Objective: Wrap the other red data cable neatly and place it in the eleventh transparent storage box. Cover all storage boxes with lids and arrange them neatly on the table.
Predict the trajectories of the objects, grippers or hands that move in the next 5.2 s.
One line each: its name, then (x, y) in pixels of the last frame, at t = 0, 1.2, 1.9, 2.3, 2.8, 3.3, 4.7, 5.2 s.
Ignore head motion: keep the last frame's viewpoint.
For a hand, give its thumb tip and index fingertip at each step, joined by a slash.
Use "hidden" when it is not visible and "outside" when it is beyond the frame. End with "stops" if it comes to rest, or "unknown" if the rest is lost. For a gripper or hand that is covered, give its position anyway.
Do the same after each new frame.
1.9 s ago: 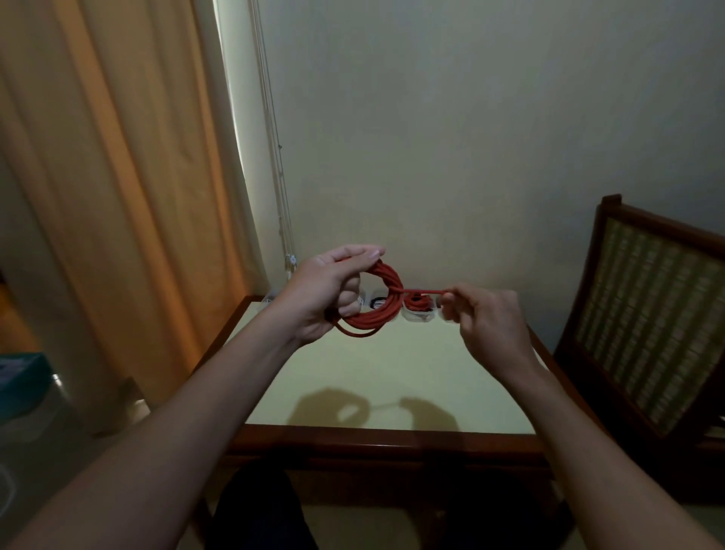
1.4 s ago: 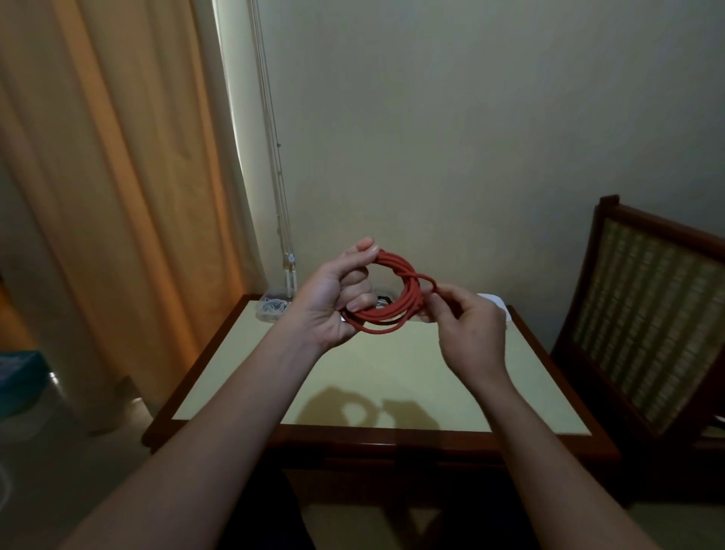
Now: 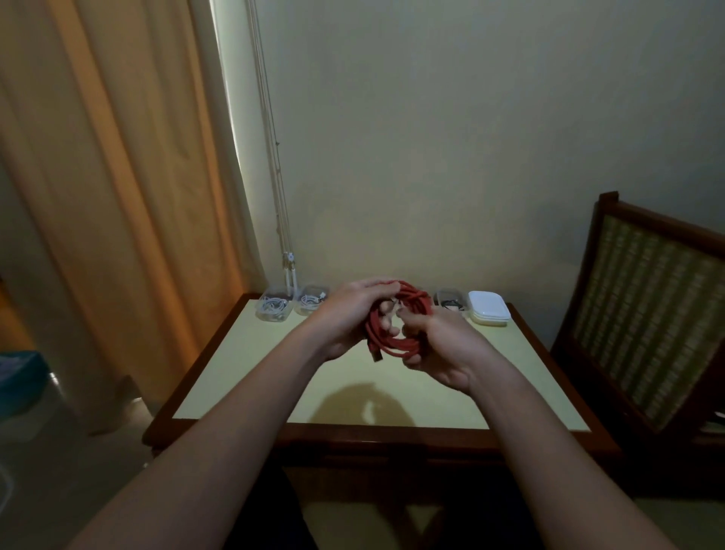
coiled red data cable: (399, 319) (386, 305) (400, 330) (435, 347) (457, 291) (457, 306) (449, 337) (393, 358)
clear storage box with dark cable: (451, 303) (451, 303) (451, 303) (451, 303) (451, 303) (451, 303) (443, 327) (390, 342)
left hand: (400, 287)/(408, 288) (378, 253)/(381, 269) (374, 298)/(386, 320) (385, 362)/(381, 368) (400, 354)/(388, 334) (401, 342)/(391, 325) (393, 347)/(385, 337) (379, 352)/(366, 334)
right hand: (397, 313)/(390, 310) (414, 313)/(412, 362) (424, 331)/(414, 326) (450, 345)/(446, 346) (460, 289)/(457, 287) (456, 309)/(452, 307) (438, 343)/(440, 338) (390, 357)/(389, 356)

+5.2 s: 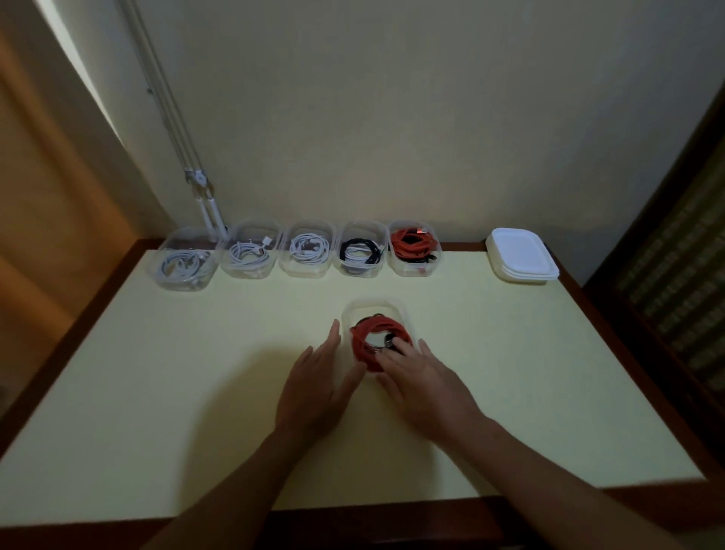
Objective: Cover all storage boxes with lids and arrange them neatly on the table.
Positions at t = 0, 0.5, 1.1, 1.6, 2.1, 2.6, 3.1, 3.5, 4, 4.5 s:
clear storage box with dark cable: (378, 337) (370, 344) (382, 329) (386, 320) (386, 320) (387, 328) (378, 323) (382, 328) (380, 333) (383, 335)
white plastic lid: (523, 252) (523, 252) (523, 250) (519, 247) (519, 246) (415, 288) (396, 313) (391, 321) (382, 324) (383, 326)
left hand: (361, 363)/(337, 320) (369, 369)/(340, 319) (378, 351)/(346, 301) (383, 342)/(355, 294) (383, 342)/(352, 294) (388, 350)/(351, 292) (393, 354)/(355, 299) (391, 354)/(362, 299) (363, 324)/(352, 293) (357, 294)/(360, 287)
right hand: (380, 370)/(376, 354) (397, 361)/(389, 356) (521, 286)/(523, 267) (531, 273)/(524, 269) (526, 267)/(525, 266) (420, 325)/(419, 317) (388, 334)/(385, 326) (383, 320)/(391, 295) (378, 327)/(382, 293) (375, 326)/(384, 292)

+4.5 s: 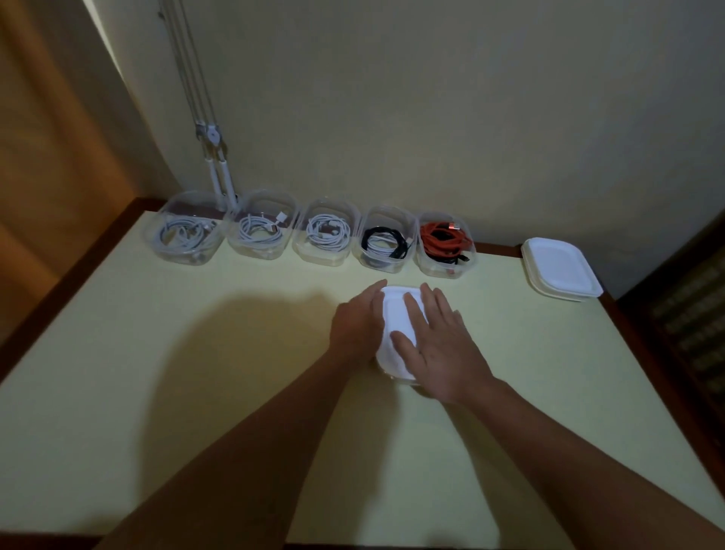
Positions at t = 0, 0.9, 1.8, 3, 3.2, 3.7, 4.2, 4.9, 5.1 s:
clear storage box with dark cable: (404, 342) (241, 378) (164, 377) (170, 381) stops
clear storage box with red and black cables: (445, 244) (445, 244) (445, 244) (446, 253) (450, 273) (418, 343) (419, 345) (426, 336) (426, 335)
white plastic lid: (406, 332) (229, 375) (159, 370) (165, 372) stops
left hand: (380, 292)/(382, 283) (184, 379)/(187, 323) (233, 348)/(221, 314) (378, 388)/(357, 337) (380, 388)/(356, 337) (414, 387)/(381, 322) (421, 384)/(386, 311) (426, 374)/(393, 306) (426, 374)/(393, 307)
right hand: (399, 334)/(410, 292) (199, 392)/(253, 327) (323, 392)/(348, 343) (446, 287)/(459, 276) (456, 309)/(459, 305) (430, 396)/(440, 375) (514, 343)/(525, 322) (564, 286)/(557, 282) (563, 285)/(557, 279)

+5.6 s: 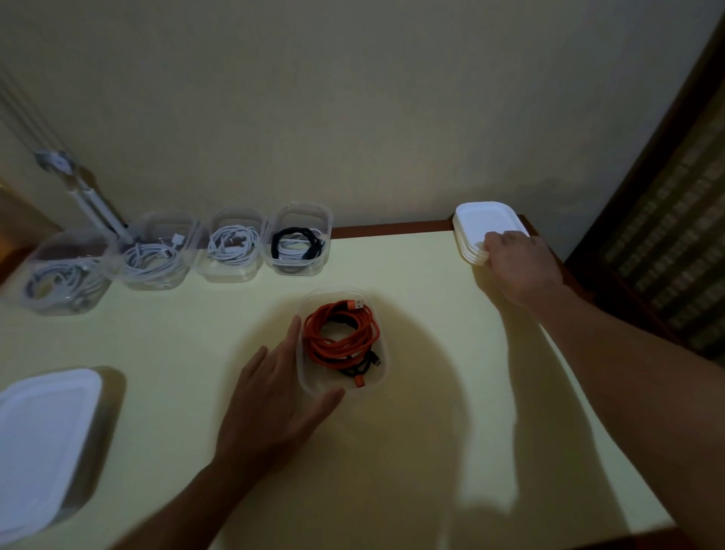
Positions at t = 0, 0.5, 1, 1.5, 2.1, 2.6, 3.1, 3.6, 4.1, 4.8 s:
clear storage box with red and black cables: (342, 340) (341, 339) (338, 344) (326, 347) (338, 351) (341, 360) (317, 412) (136, 403) (57, 411) (27, 423)
white plastic lid: (491, 227) (490, 219) (374, 295) (350, 325) (337, 339) (338, 349) (314, 403) (126, 392) (42, 397) (11, 407)
left hand: (338, 387)/(297, 315) (339, 389)/(297, 314) (341, 395)/(300, 315) (342, 390)/(301, 316) (293, 341)/(296, 308) (295, 329)/(298, 306) (243, 404)/(240, 356) (12, 440)/outside outside (152, 396)/(149, 331)
right hand: (500, 255)/(495, 244) (495, 252)/(490, 232) (379, 338)/(369, 313) (330, 323)/(346, 284) (308, 340)/(323, 295) (303, 351)/(321, 305) (318, 413)/(329, 367) (50, 445)/(137, 365) outside/(22, 378) (241, 398)/(289, 344)

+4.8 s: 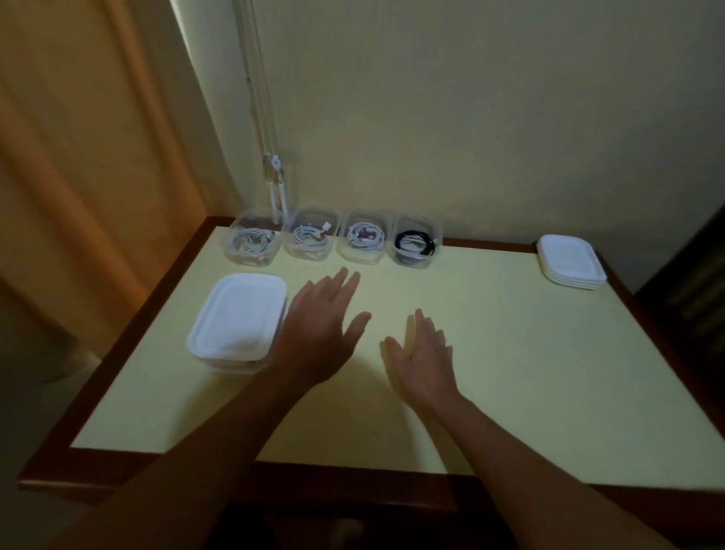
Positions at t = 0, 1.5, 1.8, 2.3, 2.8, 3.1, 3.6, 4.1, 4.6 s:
clear storage box with black and white cables: (415, 242) (423, 305) (424, 322) (431, 316) (440, 310) (439, 310) (440, 309) (434, 312) (432, 311)
white plastic lid: (571, 257) (571, 257) (571, 257) (571, 257) (572, 256) (571, 257) (518, 250) (451, 292) (432, 306)
left hand: (366, 314)/(353, 278) (422, 342)/(391, 301) (429, 343)/(398, 299) (438, 335)/(401, 290) (444, 330)/(410, 287) (444, 330)/(409, 287) (446, 333)/(410, 285) stops
right hand: (392, 337)/(421, 310) (438, 335)/(447, 320) (442, 361)/(445, 341) (523, 314)/(530, 291) (559, 278)/(561, 273) (571, 272)/(572, 274) (520, 281)/(518, 272) (438, 321)/(440, 322) (426, 302)/(431, 277)

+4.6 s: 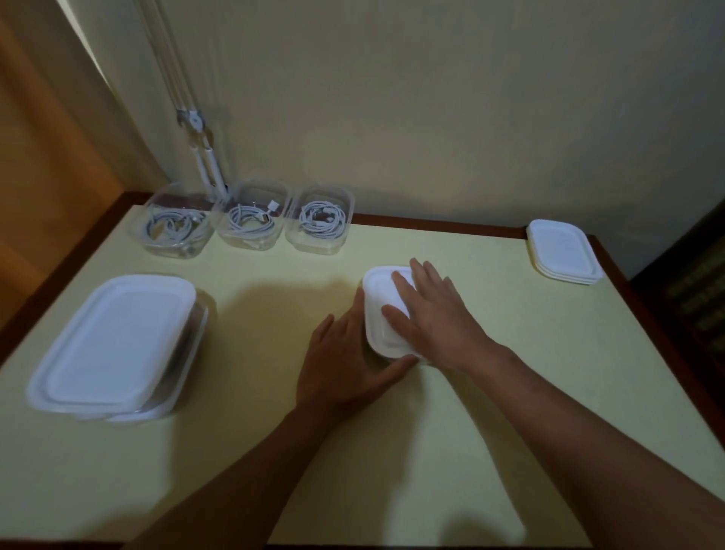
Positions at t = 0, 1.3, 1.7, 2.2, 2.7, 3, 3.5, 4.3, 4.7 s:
clear storage box with black and white cables: (393, 323) (291, 371) (229, 372) (234, 369) stops
clear storage box with white cables: (321, 220) (321, 220) (321, 220) (321, 220) (329, 230) (358, 269) (405, 313) (409, 311) (411, 310)
white plastic lid: (395, 312) (287, 362) (224, 362) (233, 360) stops
left hand: (414, 350)/(367, 284) (159, 326)/(151, 298) (178, 317)/(158, 283) (169, 313)/(158, 265) (168, 312)/(156, 262) (173, 314)/(160, 273) (363, 335)/(332, 269) (425, 355)/(367, 283) (428, 352)/(373, 281)
right hand: (388, 307)/(397, 272) (264, 362)/(292, 306) (201, 366)/(238, 313) (300, 268)/(314, 244) (329, 261)/(352, 253) (369, 301)/(387, 298) (425, 365)/(442, 340) (548, 286)/(556, 273) (561, 276)/(557, 270)

